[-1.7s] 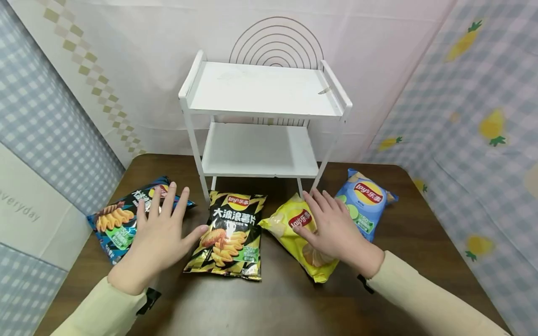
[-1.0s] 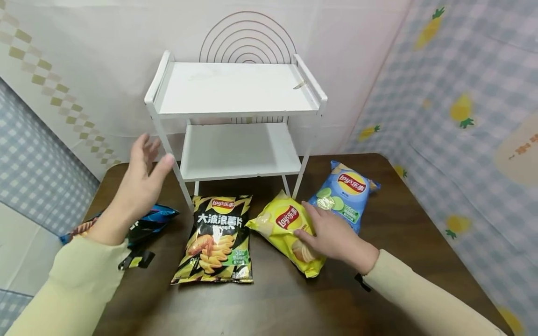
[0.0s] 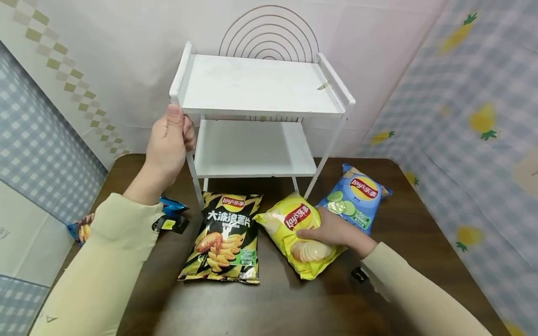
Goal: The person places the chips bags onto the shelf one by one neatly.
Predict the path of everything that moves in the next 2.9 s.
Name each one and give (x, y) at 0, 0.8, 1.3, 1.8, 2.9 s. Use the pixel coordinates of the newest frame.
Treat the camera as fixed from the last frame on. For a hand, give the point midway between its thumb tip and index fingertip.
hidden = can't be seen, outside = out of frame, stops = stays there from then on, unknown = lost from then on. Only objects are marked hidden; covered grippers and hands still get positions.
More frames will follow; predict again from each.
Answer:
yellow Lay's chips bag: (302, 235) (303, 238) (305, 237) (292, 237) (276, 164)
right hand: (304, 228) (308, 226) (311, 223) (301, 223) (288, 156)

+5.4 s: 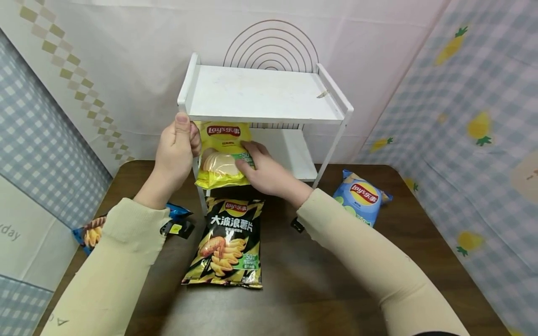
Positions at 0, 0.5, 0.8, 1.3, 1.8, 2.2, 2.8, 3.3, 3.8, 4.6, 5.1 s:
black and gold chips bag: (228, 241) (228, 241) (228, 241) (228, 241) (228, 241) (228, 241) (228, 242) (231, 240) (267, 243) (271, 241) (272, 244)
right hand: (242, 149) (246, 146) (250, 154) (256, 182) (254, 201) (248, 211) (226, 217) (222, 221) (260, 222) (279, 223) (283, 225)

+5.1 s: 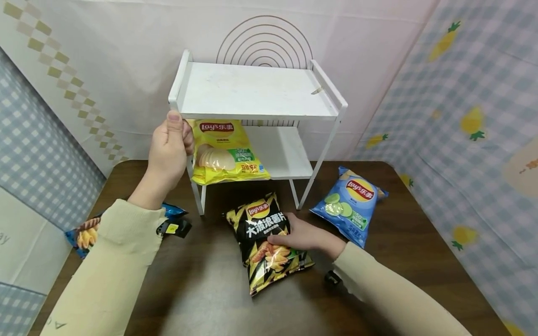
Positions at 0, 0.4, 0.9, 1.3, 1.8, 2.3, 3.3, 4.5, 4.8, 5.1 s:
black and gold chips bag: (268, 242) (267, 241) (260, 252) (255, 249) (255, 246) (261, 217) (261, 158) (265, 153) (269, 145) (269, 145)
right hand: (280, 223) (280, 223) (275, 230) (265, 229) (267, 229) (274, 202) (284, 138) (254, 171) (261, 153) (265, 154)

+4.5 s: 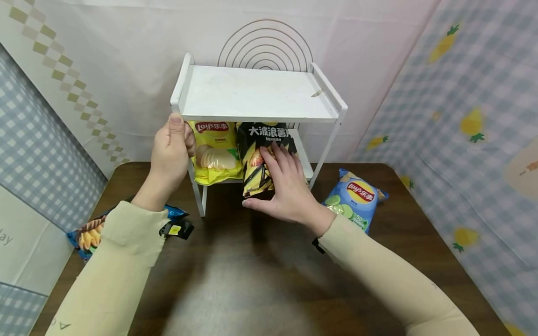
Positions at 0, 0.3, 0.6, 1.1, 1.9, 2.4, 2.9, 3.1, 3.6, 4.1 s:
left hand: (182, 129) (183, 130) (184, 132) (183, 131) (183, 130) (189, 135) (179, 184) (180, 199) (187, 210) (192, 215)
right hand: (256, 173) (262, 156) (266, 156) (267, 153) (279, 163) (298, 162) (344, 131) (335, 124) (330, 114) (327, 104)

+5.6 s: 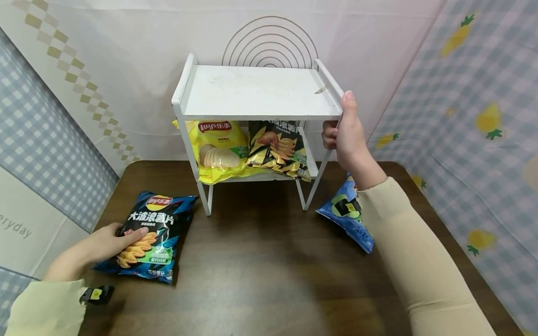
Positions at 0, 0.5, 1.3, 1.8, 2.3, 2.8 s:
black and blue chips bag: (150, 235) (156, 236) (137, 229) (159, 183) (185, 128) (211, 74)
left hand: (138, 230) (150, 240) (126, 216) unknown

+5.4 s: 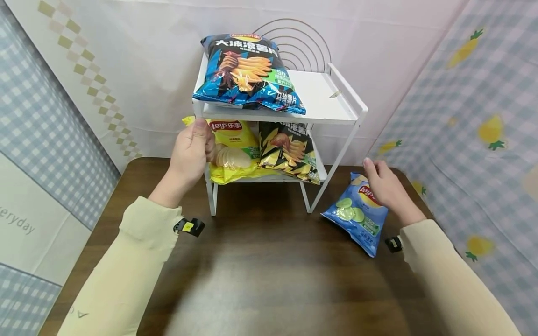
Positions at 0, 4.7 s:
light blue Lay's chips bag: (361, 211) (410, 56)
right hand: (371, 163) (416, 42)

